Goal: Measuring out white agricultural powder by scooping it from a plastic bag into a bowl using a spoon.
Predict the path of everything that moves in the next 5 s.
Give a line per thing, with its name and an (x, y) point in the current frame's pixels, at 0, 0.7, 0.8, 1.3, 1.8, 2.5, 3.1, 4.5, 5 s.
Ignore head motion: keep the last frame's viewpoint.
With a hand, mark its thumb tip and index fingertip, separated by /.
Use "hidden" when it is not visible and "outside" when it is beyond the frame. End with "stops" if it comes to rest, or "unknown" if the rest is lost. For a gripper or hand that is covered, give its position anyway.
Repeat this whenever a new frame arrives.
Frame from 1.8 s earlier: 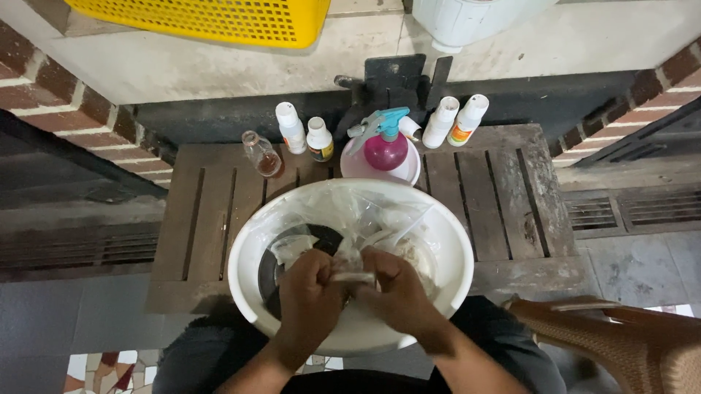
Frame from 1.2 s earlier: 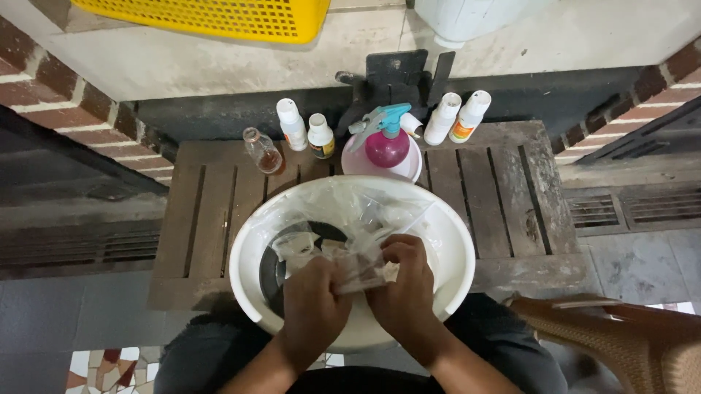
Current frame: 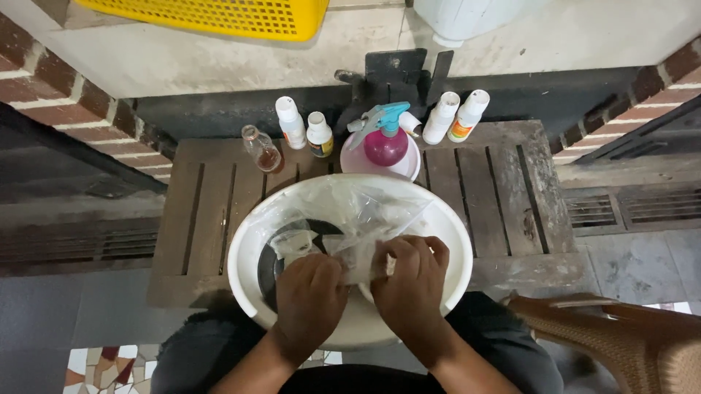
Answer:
left hand: (328, 272)/(330, 289) (348, 267)/(340, 279) (334, 262)/(328, 271) (352, 271)/(361, 262) (345, 260)/(350, 244) (346, 251)/(351, 235) (343, 252)/(347, 230) (346, 257)/(356, 237) (343, 250)/(352, 237)
right hand: (383, 244)/(388, 248) (371, 266)/(376, 231) (366, 271)/(372, 230) (367, 263)/(372, 230) (356, 279)/(358, 270) (361, 263)/(357, 258) (375, 245)/(368, 228) (372, 253)/(367, 256) (369, 254)/(363, 254)

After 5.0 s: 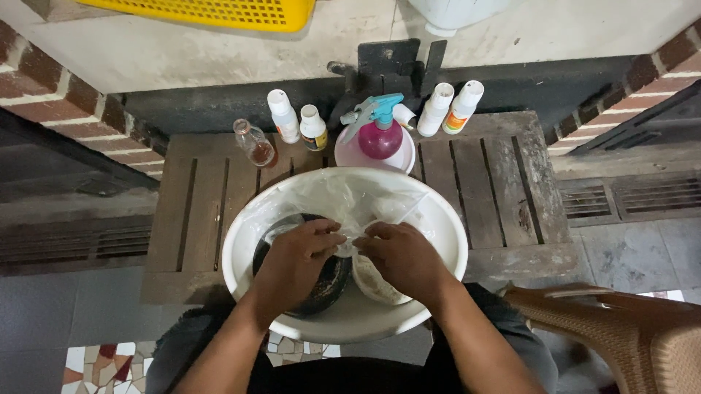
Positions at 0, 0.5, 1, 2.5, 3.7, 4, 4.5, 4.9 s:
white plastic spoon: (406, 214) (406, 214) (399, 220) (391, 223) (398, 222) (397, 218) (391, 220) (388, 224)
right hand: (364, 248)/(358, 248) (363, 254)/(356, 245) (428, 212)/(414, 198) (400, 205)/(390, 209) (406, 207)/(401, 206) (409, 203)/(401, 204) (404, 207)/(397, 204) (404, 205)/(393, 207)

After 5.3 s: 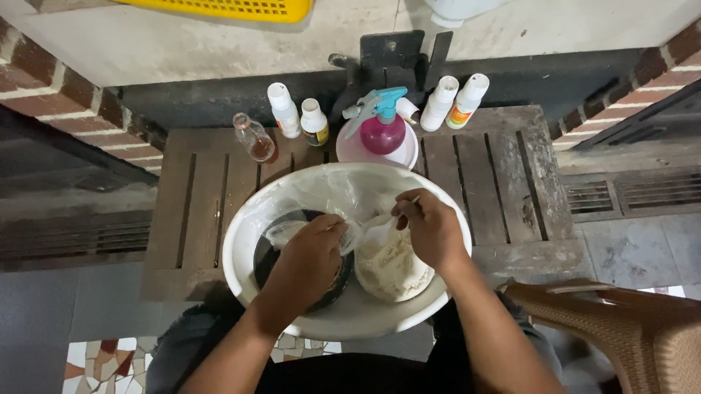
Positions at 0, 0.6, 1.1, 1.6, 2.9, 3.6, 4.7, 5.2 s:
white plastic spoon: (393, 222) (416, 219) (393, 223) (366, 233) (390, 218) (399, 215) (404, 217) (396, 222)
right hand: (406, 203)/(397, 203) (452, 194)/(440, 192) (410, 205)/(409, 205) (366, 247)/(358, 249) (403, 208)/(396, 203) (420, 198)/(410, 194) (426, 193)/(414, 193) (422, 196)/(415, 190)

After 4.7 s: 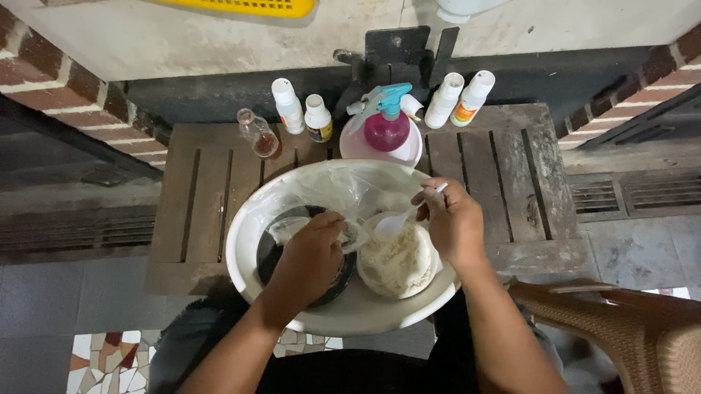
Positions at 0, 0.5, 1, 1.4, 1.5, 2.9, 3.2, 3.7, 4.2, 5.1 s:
white plastic spoon: (407, 213) (400, 218) (400, 223) (409, 221) (409, 221) (414, 217) (411, 218) (403, 221) (402, 224) (409, 230)
right hand: (430, 189)/(418, 190) (427, 192)/(419, 187) (422, 208)/(414, 202) (416, 202)/(408, 202) (415, 201)/(408, 201) (420, 201)/(413, 197) (414, 205)/(404, 199) (406, 213)/(395, 209) (409, 212)/(398, 207) (414, 207)/(405, 206)

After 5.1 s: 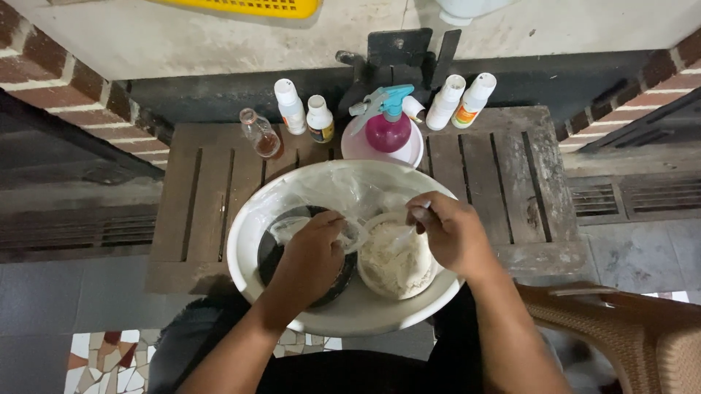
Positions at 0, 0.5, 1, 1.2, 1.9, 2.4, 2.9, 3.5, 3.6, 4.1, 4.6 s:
white plastic spoon: (409, 231) (401, 226) (404, 224) (410, 219) (407, 223) (407, 221) (410, 219) (412, 219) (411, 220) (420, 216) (385, 231)
right hand: (414, 208)/(405, 206) (409, 211)/(399, 210) (412, 206)/(404, 205) (416, 201)/(409, 201) (414, 202)/(407, 202) (415, 202)/(406, 200) (422, 198)/(412, 195) (426, 194)/(412, 194) (426, 194)/(414, 193) (457, 184)/(443, 184) (398, 219)/(391, 235)

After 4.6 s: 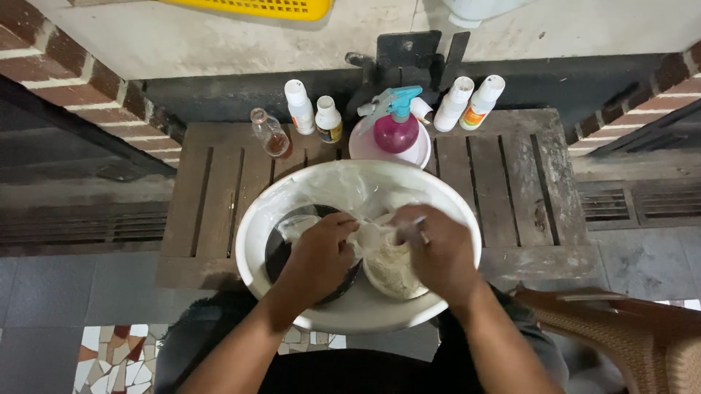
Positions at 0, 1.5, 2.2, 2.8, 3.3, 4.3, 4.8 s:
white plastic spoon: (392, 230) (414, 222) (413, 223) (423, 217) (389, 230) (407, 223) (415, 219)
left hand: (351, 245)/(357, 226) (350, 241)/(355, 219) (349, 241)/(356, 223) (349, 242)/(356, 230) (353, 245)/(359, 225) (353, 235)/(347, 206) (348, 238)/(350, 216)
right hand: (405, 218)/(398, 234) (424, 202)/(416, 199) (425, 203)/(414, 200) (453, 187)/(438, 190) (399, 224)/(392, 221) (375, 245)/(369, 240) (429, 200)/(421, 197)

